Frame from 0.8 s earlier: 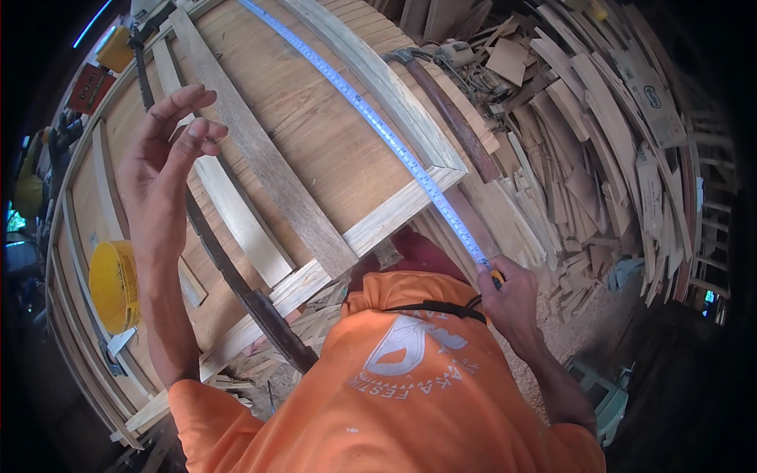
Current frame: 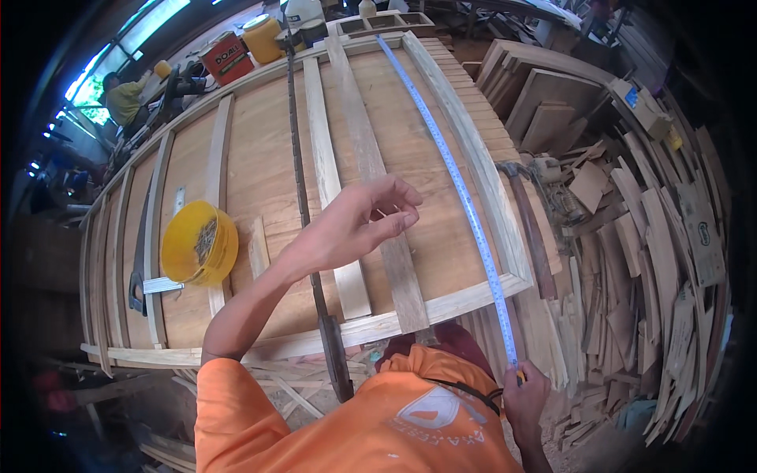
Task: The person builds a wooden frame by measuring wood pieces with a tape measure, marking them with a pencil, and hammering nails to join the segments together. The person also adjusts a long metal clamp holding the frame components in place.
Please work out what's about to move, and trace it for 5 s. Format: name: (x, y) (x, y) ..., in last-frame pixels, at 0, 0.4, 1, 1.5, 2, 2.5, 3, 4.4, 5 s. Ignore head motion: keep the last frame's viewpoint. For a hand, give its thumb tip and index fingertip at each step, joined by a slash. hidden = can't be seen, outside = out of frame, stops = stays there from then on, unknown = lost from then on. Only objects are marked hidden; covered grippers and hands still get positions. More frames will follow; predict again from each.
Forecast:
tape measure with black and orange case: (519, 376) (515, 377) (512, 378) (512, 378) (511, 382) (516, 381) (512, 383) (438, 155) (418, 160)
left hand: (417, 219)/(413, 202) (396, 190)/(415, 191) (424, 188)/(424, 182) (428, 199)/(435, 192) (426, 190)/(430, 187) (395, 151)/(399, 147) (409, 175)/(409, 168) (239, 424)/(238, 410) (265, 427)/(262, 414)
right hand: (514, 364)/(514, 369) (511, 362)/(514, 367) (510, 362)/(510, 367) (510, 365)/(510, 368) (503, 370)/(507, 373) (505, 370)/(507, 372) (499, 376)/(503, 375) (417, 140)/(460, 113) (454, 114)/(471, 99)

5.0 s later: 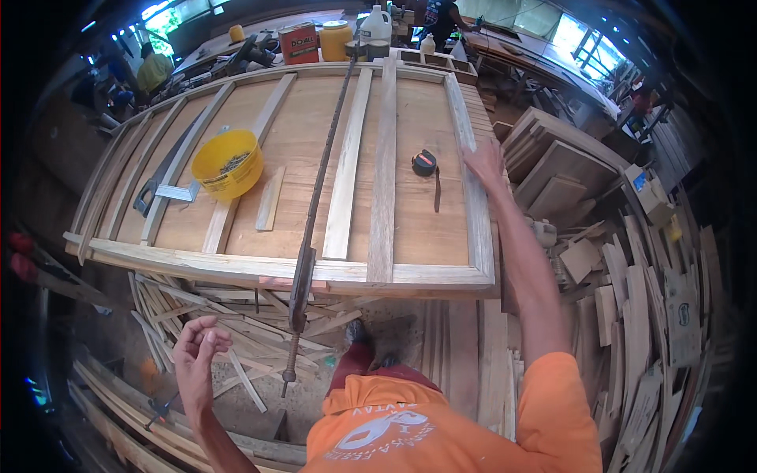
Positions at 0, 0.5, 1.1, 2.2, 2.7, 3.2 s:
long metal bar clamp: (322, 171) (322, 171) (322, 171) (322, 171) (302, 186) (304, 204)
left hand: (210, 326)/(213, 317) (244, 292)/(246, 282) (249, 271)/(250, 258) (281, 278)/(270, 252) (285, 291)/(290, 256) (295, 291)/(295, 254)
right hand: (465, 143)/(483, 136) (463, 164)/(474, 164) (462, 152)/(479, 159) (317, 382)/(344, 351) (290, 367)/(304, 362) (303, 374)/(310, 369)

